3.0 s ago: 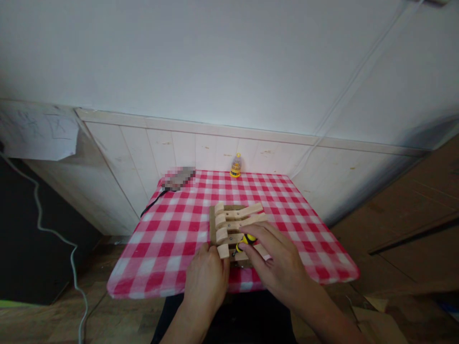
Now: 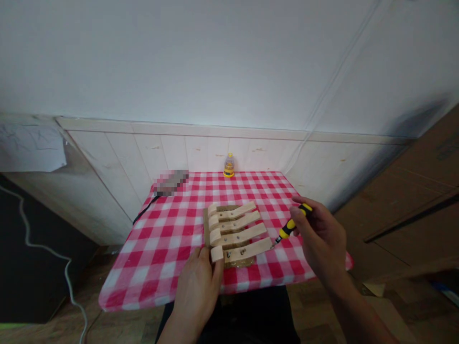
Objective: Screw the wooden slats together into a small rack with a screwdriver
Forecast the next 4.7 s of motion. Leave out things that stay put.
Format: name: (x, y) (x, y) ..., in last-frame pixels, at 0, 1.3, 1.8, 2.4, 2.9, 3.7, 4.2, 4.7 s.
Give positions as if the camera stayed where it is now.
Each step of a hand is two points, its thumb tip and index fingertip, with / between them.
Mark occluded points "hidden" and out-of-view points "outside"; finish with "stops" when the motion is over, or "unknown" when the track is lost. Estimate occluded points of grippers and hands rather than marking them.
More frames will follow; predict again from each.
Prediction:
yellow and black screwdriver: (291, 225) (237, 242) (237, 240) (236, 240) (237, 239) (246, 234) (289, 225) (278, 245)
left hand: (216, 252)/(215, 257) (217, 251)/(215, 258) (217, 251)/(215, 258) (217, 252)/(215, 258) (216, 252)/(214, 259) (216, 252)/(215, 260) (220, 263)/(210, 258) (217, 251)/(208, 233)
right hand: (290, 207)/(290, 199) (244, 243)/(228, 230) (239, 241)/(228, 231) (240, 240)/(223, 229) (233, 241)/(224, 229) (237, 229)/(249, 230) (273, 209)/(280, 215) (256, 228)/(253, 230)

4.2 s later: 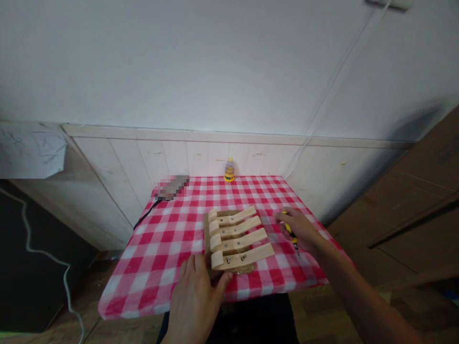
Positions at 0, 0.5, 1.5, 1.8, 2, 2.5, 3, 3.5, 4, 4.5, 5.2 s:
yellow and black screwdriver: (289, 230) (279, 251) (286, 212) (245, 191) (230, 191) (201, 196) (206, 206) (207, 208) (207, 208) (210, 210) (212, 212)
wooden slat rack: (235, 241) (236, 233) (238, 217) (236, 220) stops
left hand: (220, 269)/(210, 264) (217, 257)/(208, 239) (217, 205)/(226, 199) (216, 208)/(223, 201) (208, 197)/(209, 194) (212, 195)/(206, 193) (207, 206)/(208, 203) (209, 209)/(211, 205) (210, 211)/(212, 203) (206, 216)/(203, 199) (205, 219)/(207, 203)
right hand: (273, 214)/(280, 220) (256, 233)/(254, 235) (280, 199)/(275, 196) (242, 183)/(244, 185) (222, 192)/(226, 188) (245, 175)/(247, 175) (253, 186)/(253, 194) (251, 190)/(249, 197) (240, 211)/(239, 201) stops

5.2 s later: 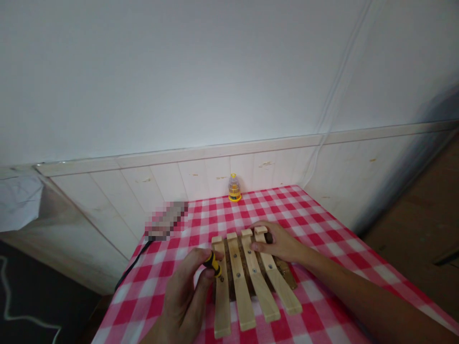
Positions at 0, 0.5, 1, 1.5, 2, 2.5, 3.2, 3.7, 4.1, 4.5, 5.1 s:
left hand: (203, 274)/(202, 252) (211, 264)/(206, 247) (207, 266)/(204, 246) (214, 267)/(210, 250) (207, 268)/(204, 249) (215, 271)/(213, 254) (215, 272)/(211, 251) (215, 267)/(208, 244) (213, 268)/(210, 244) (217, 264)/(212, 245) (214, 267)/(209, 243)
right hand: (250, 245)/(251, 234) (249, 245)/(249, 233) (248, 244)/(251, 236) (249, 245)/(251, 237) (249, 245)/(252, 237) (249, 243)/(252, 236) (250, 235)/(262, 238) stops

